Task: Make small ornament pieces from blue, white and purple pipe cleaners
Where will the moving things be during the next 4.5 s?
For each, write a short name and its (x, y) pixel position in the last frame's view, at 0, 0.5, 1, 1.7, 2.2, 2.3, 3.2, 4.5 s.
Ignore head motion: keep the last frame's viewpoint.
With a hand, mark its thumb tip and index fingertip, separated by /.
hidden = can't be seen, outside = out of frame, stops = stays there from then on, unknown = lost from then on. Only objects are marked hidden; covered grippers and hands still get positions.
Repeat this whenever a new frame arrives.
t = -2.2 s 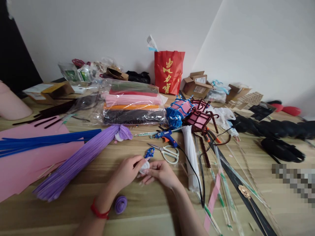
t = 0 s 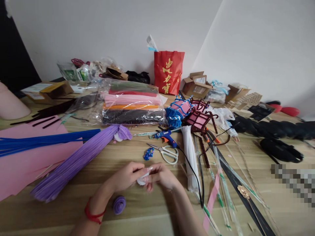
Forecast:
white pipe cleaner: (143, 177) (146, 171) (147, 161) hidden hidden hidden hidden (151, 156)
left hand: (150, 170)/(142, 181) (149, 160)/(148, 170) (147, 155)/(145, 164) (147, 159)/(148, 167) (146, 160)/(143, 169) (147, 160)/(143, 168) (147, 163)/(146, 168) (150, 156)/(154, 154)
right hand: (144, 182)/(144, 181) (147, 174)/(149, 174) (150, 162)/(146, 153) (150, 159)/(148, 168) (149, 161)/(149, 170) (149, 161)/(149, 169) (150, 159)/(149, 170) (151, 158)/(149, 165)

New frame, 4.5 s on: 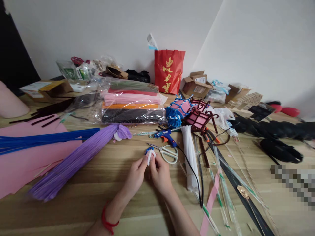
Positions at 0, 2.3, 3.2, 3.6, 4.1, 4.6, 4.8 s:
white pipe cleaner: (151, 156) (145, 158) (142, 159) (140, 159) (143, 158) stops
left hand: (150, 156)/(154, 154) (144, 151)/(150, 151) (144, 154)/(148, 151) (143, 152)/(146, 149) (143, 153)/(147, 149) (143, 159)/(148, 156) (140, 158)/(146, 154)

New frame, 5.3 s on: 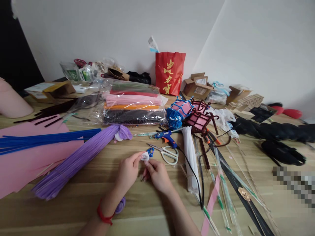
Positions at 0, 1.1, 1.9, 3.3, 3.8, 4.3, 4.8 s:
white pipe cleaner: (145, 157) (150, 162) (142, 163) (135, 150) (141, 155) (142, 155) (144, 153)
purple pipe cleaner coil: (121, 205) hidden hidden (131, 184) (147, 158) (150, 153) (148, 153)
left hand: (139, 156)/(144, 152) (146, 166)/(152, 155) (139, 162)/(144, 155) (138, 152)/(138, 150) (143, 158)/(146, 152) (145, 156)/(146, 153) (144, 159)/(146, 150)
right hand: (145, 162)/(144, 171) (151, 166)/(145, 155) (144, 171)/(143, 152) (127, 192)/(130, 181) (146, 163)/(151, 154) (151, 158)/(150, 154) (151, 160)/(146, 154)

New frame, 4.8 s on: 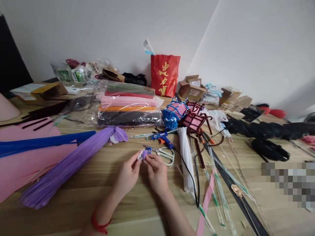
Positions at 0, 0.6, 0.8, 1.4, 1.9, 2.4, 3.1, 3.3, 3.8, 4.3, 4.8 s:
white pipe cleaner: (141, 155) (138, 156) (142, 156) (143, 159) (143, 160) (143, 162) (144, 156) (147, 154) (146, 155) (139, 155) (143, 158)
purple pipe cleaner coil: (145, 155) (142, 158) (143, 161) (143, 163) (142, 164) (142, 164) (144, 160) (147, 158) (144, 160) (138, 159) (141, 162)
left hand: (141, 161)/(142, 152) (140, 160)/(141, 152) (139, 161)/(144, 154) (137, 162)/(145, 155) (135, 165)/(144, 158) (135, 165)/(144, 159) (140, 161)/(144, 154) (142, 161)/(145, 156) (140, 159)/(143, 154) (138, 157)/(138, 151) (138, 160)/(141, 157)
right hand: (147, 162)/(142, 156) (145, 162)/(145, 156) (145, 164)/(150, 149) (149, 163)/(145, 155) (146, 165)/(142, 155) (145, 165)/(142, 163) (149, 161)/(145, 162) (149, 160)/(145, 157) (147, 160)/(145, 160) (145, 160)/(143, 156) (146, 161)/(145, 158)

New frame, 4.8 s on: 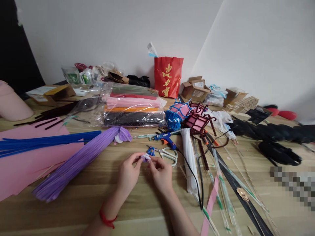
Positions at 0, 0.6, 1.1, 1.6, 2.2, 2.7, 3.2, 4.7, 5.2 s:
white pipe cleaner: (147, 157) (146, 156) (147, 154) (152, 152) (145, 153) (147, 158) (145, 157) (151, 156) (148, 162)
purple pipe cleaner coil: (145, 159) (143, 158) (143, 157) (142, 153) (140, 139) stops
left hand: (142, 158)/(145, 156) (142, 157)/(144, 153) (139, 157)/(143, 152) (139, 154)/(139, 152) (144, 156)/(144, 150) (142, 158)/(145, 156) (144, 159)/(145, 155) (146, 159)/(150, 153) (146, 160)/(149, 157)
right hand: (150, 160)/(148, 157) (151, 161)/(151, 161) (155, 158)/(155, 160) (157, 155)/(157, 158) (151, 158)/(151, 161) (148, 162)/(149, 157) (148, 160)/(147, 159) (154, 159)/(151, 154) (151, 160)/(146, 159)

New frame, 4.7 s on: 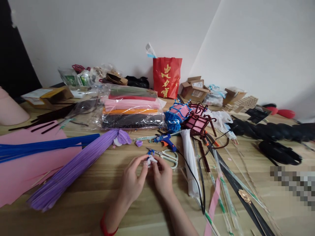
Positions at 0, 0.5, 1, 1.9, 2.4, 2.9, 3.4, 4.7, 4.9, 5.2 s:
white pipe cleaner: (151, 160) (148, 166) (150, 164) (153, 159) (152, 158) (149, 152) (152, 154) (149, 174) stops
left hand: (146, 164)/(149, 157) (146, 164)/(149, 160) (146, 164)/(151, 160) (142, 162)/(144, 157) (136, 162)/(139, 159) (124, 156)/(123, 153) (130, 154)/(131, 155) (145, 160)/(145, 168) (147, 160)/(151, 162) (149, 161)/(147, 153)
right hand: (154, 162)/(151, 157) (151, 163)/(146, 163) (150, 163)/(147, 168) (158, 160)/(155, 162) (161, 158)/(159, 158) (172, 154)/(173, 160) (175, 155)/(178, 161) (155, 163)/(153, 155) (152, 166)/(148, 161) (150, 166)/(147, 165)

